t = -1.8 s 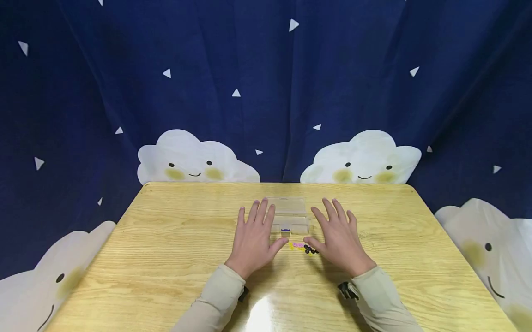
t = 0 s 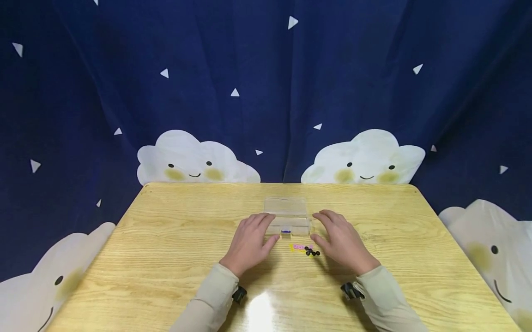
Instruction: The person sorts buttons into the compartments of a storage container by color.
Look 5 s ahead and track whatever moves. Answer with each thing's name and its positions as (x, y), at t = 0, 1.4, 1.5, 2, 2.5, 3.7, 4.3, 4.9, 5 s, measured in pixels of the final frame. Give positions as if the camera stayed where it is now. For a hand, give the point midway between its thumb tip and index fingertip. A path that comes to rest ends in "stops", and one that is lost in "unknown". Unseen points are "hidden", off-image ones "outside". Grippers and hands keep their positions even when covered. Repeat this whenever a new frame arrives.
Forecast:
left hand: (279, 224) (265, 219) (265, 219) (265, 221) (266, 220) (272, 217) stops
right hand: (315, 224) (310, 224) (307, 223) (301, 222) (296, 221) (287, 219) stops

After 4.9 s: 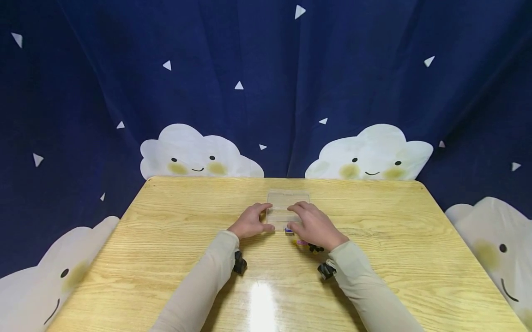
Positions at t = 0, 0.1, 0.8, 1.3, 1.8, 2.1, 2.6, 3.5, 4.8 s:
right hand: (290, 216) (290, 216) (300, 218) (313, 224) (332, 224) (339, 226) (336, 234) (326, 246) (324, 247)

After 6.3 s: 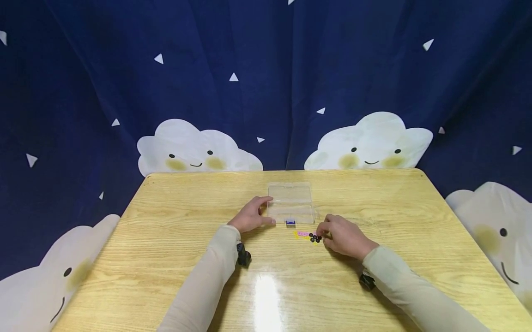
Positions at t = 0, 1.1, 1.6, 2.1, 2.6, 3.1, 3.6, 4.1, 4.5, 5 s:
small black button: (319, 238) (318, 238) (319, 236) (321, 235) (322, 232) (321, 229) (320, 224) (319, 219) (315, 214) (303, 209)
right hand: (324, 238) (321, 237) (322, 234) (324, 233) (325, 231) (325, 228) (324, 223) (322, 218) (318, 214) (306, 208)

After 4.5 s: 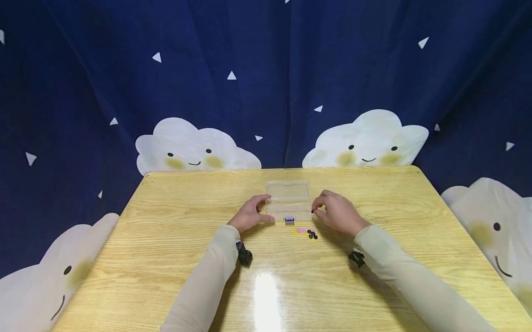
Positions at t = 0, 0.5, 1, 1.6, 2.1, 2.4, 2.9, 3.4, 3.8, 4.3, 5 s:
small black button: (313, 211) (301, 206) (296, 204) (292, 201) (291, 199) (290, 201) stops
right hand: (316, 211) (304, 206) (298, 203) (296, 202) (294, 199) (293, 199) (294, 199) (293, 199) (297, 199) (299, 204) (305, 213)

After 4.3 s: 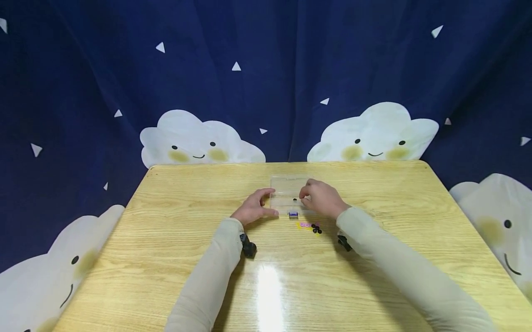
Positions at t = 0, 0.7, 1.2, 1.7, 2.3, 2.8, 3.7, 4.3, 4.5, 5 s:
right hand: (303, 199) (309, 208) (315, 221) (317, 228) (320, 234) (320, 237) stops

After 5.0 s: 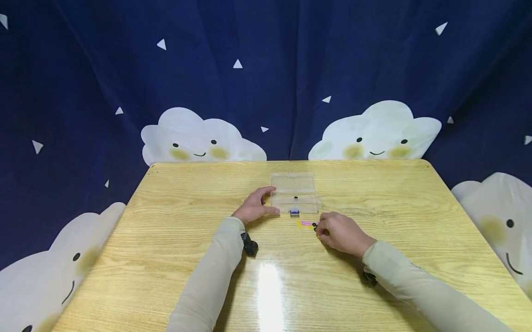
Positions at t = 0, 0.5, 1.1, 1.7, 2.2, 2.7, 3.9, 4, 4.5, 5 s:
small yellow button: (318, 234) (318, 232) (322, 224) (325, 211) (328, 199) (331, 189) (323, 182) (322, 182) (315, 180) (307, 181)
right hand: (321, 237) (321, 233) (325, 223) (329, 210) (331, 198) (333, 190) (326, 181) (325, 181) (317, 179) (309, 181)

